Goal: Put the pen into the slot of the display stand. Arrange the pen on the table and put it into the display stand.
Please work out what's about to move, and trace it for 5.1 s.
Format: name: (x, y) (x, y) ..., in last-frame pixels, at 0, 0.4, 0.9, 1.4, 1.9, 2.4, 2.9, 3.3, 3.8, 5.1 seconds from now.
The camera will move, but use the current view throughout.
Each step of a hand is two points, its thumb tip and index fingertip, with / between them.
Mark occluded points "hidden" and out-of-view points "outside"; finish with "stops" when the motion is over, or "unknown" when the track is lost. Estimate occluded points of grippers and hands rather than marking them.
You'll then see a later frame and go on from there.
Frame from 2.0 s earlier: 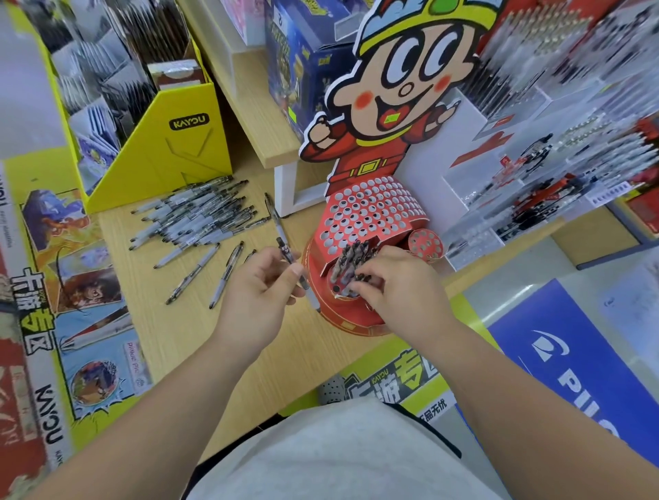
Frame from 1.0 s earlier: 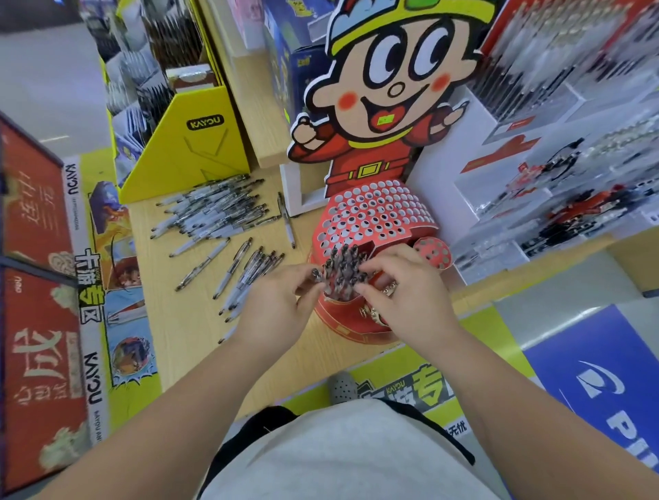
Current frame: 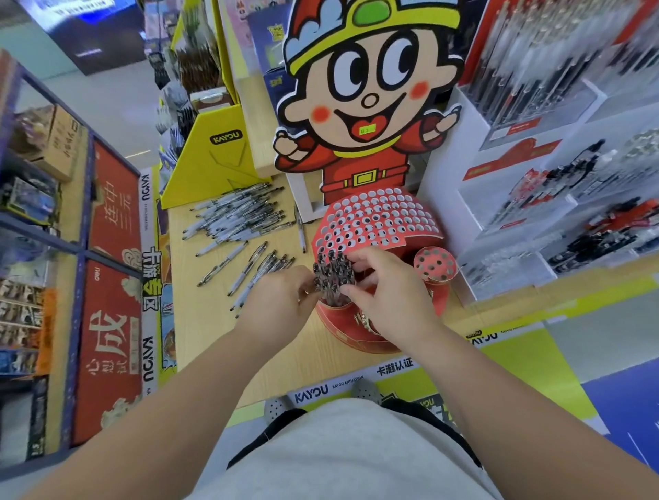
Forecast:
bunch of clear gel pens: (263, 274) (263, 274) (263, 274) (263, 274) (250, 282) (253, 282) (246, 287) (238, 287) (211, 296) (352, 365)
left hand: (318, 291)/(312, 290) (319, 278)/(315, 269) (244, 273)/(237, 265) (209, 280)/(191, 284) (256, 279)/(246, 253) (258, 288)/(259, 267) (246, 292)/(251, 287) (238, 290)/(245, 290) (230, 289)/(237, 299) (380, 337)/(382, 339)
right hand: (342, 288)/(346, 256) (338, 285)/(345, 259) (292, 249)/(300, 234) (249, 297)/(267, 300) (264, 301)/(259, 297) (268, 303)/(256, 290) (252, 294)/(256, 289) (248, 298)/(247, 290) (224, 299)/(220, 297) (527, 381)/(528, 385)

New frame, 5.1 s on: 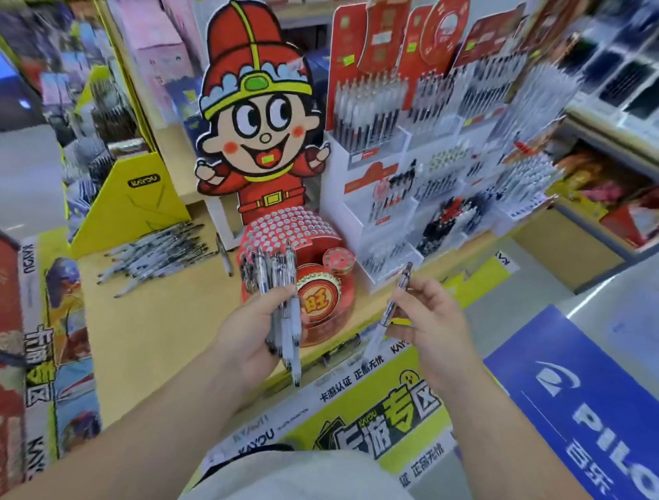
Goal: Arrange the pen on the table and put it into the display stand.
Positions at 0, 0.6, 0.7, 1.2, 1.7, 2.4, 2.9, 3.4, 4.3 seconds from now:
bunch of clear gel pens: (280, 307) (287, 244) (290, 239) (315, 227) (309, 232) (288, 246) (292, 244) (302, 245) (299, 251)
clear gel pen with black clip: (389, 311) (389, 240) (385, 232) (371, 198) (365, 204) (341, 226) (336, 235) (335, 228) (335, 228)
left hand: (298, 287)/(301, 293) (301, 226)/(305, 235) (302, 221)/(307, 230) (323, 214)/(323, 221) (313, 220)/(316, 226) (295, 228)/(293, 231) (300, 227)/(304, 230) (315, 229)/(312, 233) (310, 235)/(307, 236)
right hand: (392, 288)/(391, 288) (399, 223)/(405, 216) (394, 218)/(400, 211) (373, 192)/(378, 184) (368, 200)/(373, 194) (342, 219)/(344, 216) (333, 229)/(339, 226) (325, 210)/(335, 207) (365, 179)/(368, 180)

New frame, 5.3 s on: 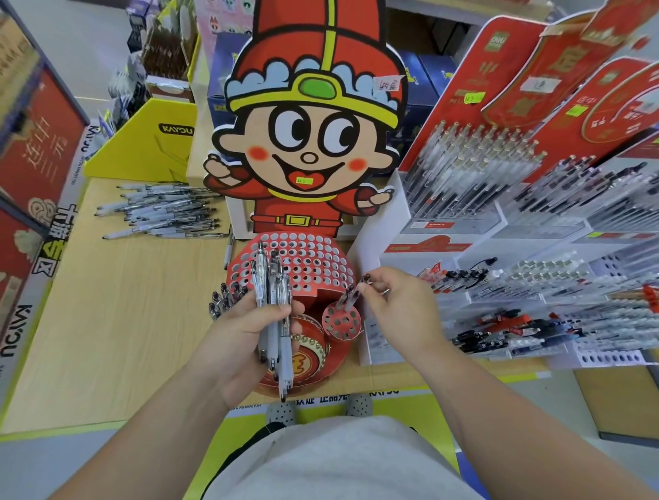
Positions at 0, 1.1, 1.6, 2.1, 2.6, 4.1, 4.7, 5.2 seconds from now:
bunch of clear gel pens: (274, 314) (295, 317) (315, 318) (278, 316) (275, 317) (280, 318) (314, 319) (311, 322)
clear gel pen with black clip: hidden hidden (327, 343) (372, 293) (374, 305) (362, 301) hidden hidden
clear gel pen with black clip: hidden hidden hidden hidden hidden hidden (325, 344) (336, 336)
left hand: (292, 307)/(296, 290) (318, 316)/(325, 301) (340, 319)/(353, 309) (299, 309)/(303, 301) (292, 310)/(297, 303) (297, 311)/(300, 302) (337, 334)/(343, 320) (335, 325)/(339, 314)
right hand: (362, 284)/(363, 280) (359, 276)/(359, 278) (344, 299)/(342, 301) (399, 273)/(400, 273) (385, 298)/(383, 291) (364, 300)/(366, 291) (347, 299)/(351, 303) (355, 305)/(355, 300)

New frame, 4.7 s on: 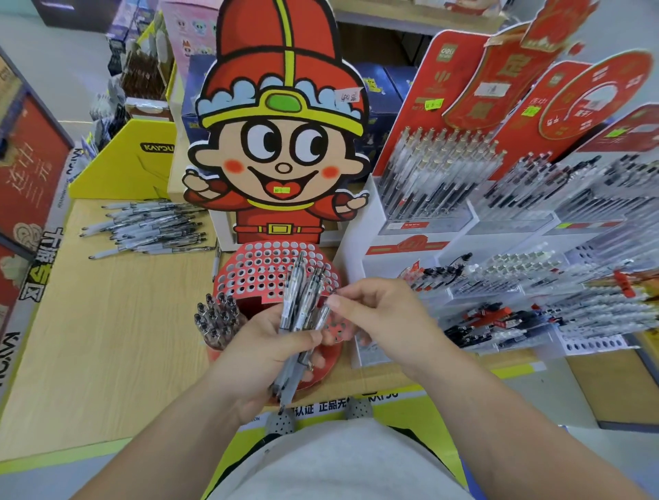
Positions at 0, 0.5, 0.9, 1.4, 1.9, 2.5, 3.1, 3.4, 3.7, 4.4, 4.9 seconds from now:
bunch of clear gel pens: (298, 322) (295, 326) (260, 322) (243, 329) (233, 333) (250, 334) (280, 324) (260, 325) (262, 325) (255, 332) (270, 336)
clear gel pen with black clip: (309, 345) (320, 337) (348, 286) (328, 300) (330, 302) hidden hidden hidden hidden hidden hidden
clear gel pen with black clip: hidden hidden hidden hidden hidden hidden (317, 310) (354, 291) (335, 302) (325, 312) hidden
left hand: (321, 336)/(327, 322) (318, 327)/(323, 316) (280, 311)/(285, 304) (257, 315)/(272, 316) (243, 317)/(259, 316) (261, 318)/(277, 317) (299, 313)/(309, 312) (277, 310)/(280, 307) (278, 314)/(283, 310) (272, 318)/(278, 313) (288, 328)/(299, 322)
right hand: (329, 300)/(332, 304) (337, 306)/(337, 301) (373, 270)/(370, 260) (333, 292)/(330, 279) (326, 305)/(322, 292) (312, 293)/(316, 267) (340, 280)/(334, 277) (372, 271)/(369, 265) (344, 295)/(341, 286) (321, 313)/(316, 300) (312, 301)/(312, 286)

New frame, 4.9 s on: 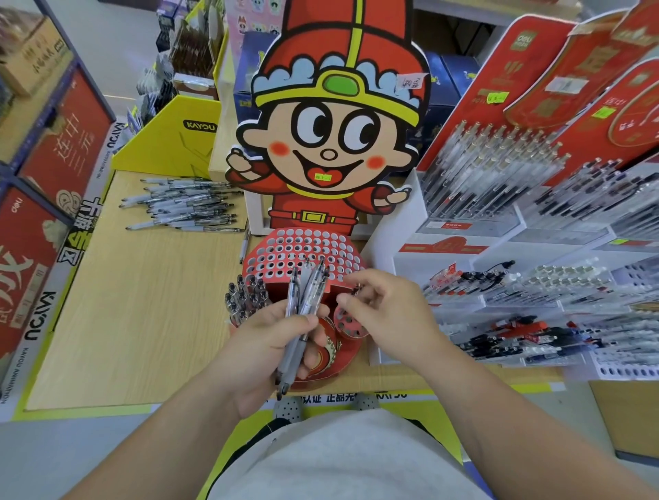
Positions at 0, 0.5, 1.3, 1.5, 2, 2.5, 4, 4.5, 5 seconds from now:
bunch of clear gel pens: (300, 324) (314, 322) (297, 319) (295, 319) (292, 321) (293, 319) (286, 319) (288, 326) (282, 332)
clear gel pen with black clip: hidden (340, 319) (381, 297) (375, 301) (369, 307) (368, 303) hidden hidden hidden
clear gel pen with black clip: hidden hidden hidden hidden hidden hidden (379, 283) (370, 306) (361, 307)
left hand: (318, 318)/(329, 314) (342, 323)/(347, 317) (309, 304)/(323, 306) (307, 304)/(322, 306) (305, 305)/(320, 306) (306, 308)/(322, 306) (295, 294)/(314, 304) (293, 296)/(316, 312) (285, 303)/(309, 316)
right hand: (342, 294)/(343, 278) (363, 284)/(357, 280) (392, 285)/(395, 277) (384, 294)/(385, 284) (371, 301)/(372, 287) (367, 307)/(368, 294) (407, 266)/(408, 270) (373, 305)/(380, 302) (363, 302)/(368, 296)

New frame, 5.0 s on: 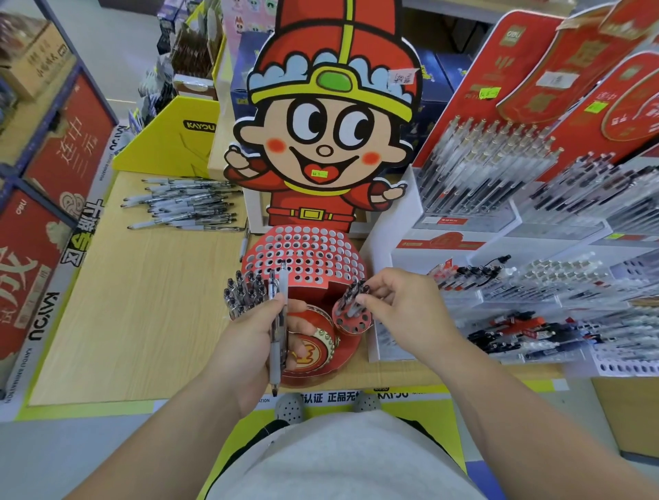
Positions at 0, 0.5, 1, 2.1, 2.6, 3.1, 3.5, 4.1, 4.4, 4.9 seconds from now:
bunch of clear gel pens: (279, 326) (280, 323) (282, 328) (301, 306) (325, 315) (315, 319) (297, 324) (298, 327) (305, 327) (357, 304)
clear gel pen with black clip: hidden hidden hidden (379, 302) (363, 322) (405, 300) (386, 304) (376, 312) (379, 311) hidden
left hand: (282, 298)/(306, 311) (285, 293)/(309, 307) (290, 300)/(314, 312) (332, 293)/(328, 310) (357, 306)/(350, 329) (322, 281)/(346, 309) (300, 288)/(323, 309) (301, 290)/(325, 311) (306, 292)/(333, 313) (359, 305)/(367, 314)
right hand: (359, 297)/(364, 291) (360, 295)/(366, 288) (351, 301)/(357, 288) (390, 311)/(393, 301) (358, 330)/(363, 321) (399, 299)/(413, 293) (388, 303)/(394, 292) (373, 311)/(378, 299) (372, 311)/(378, 299) (372, 287)/(375, 283)

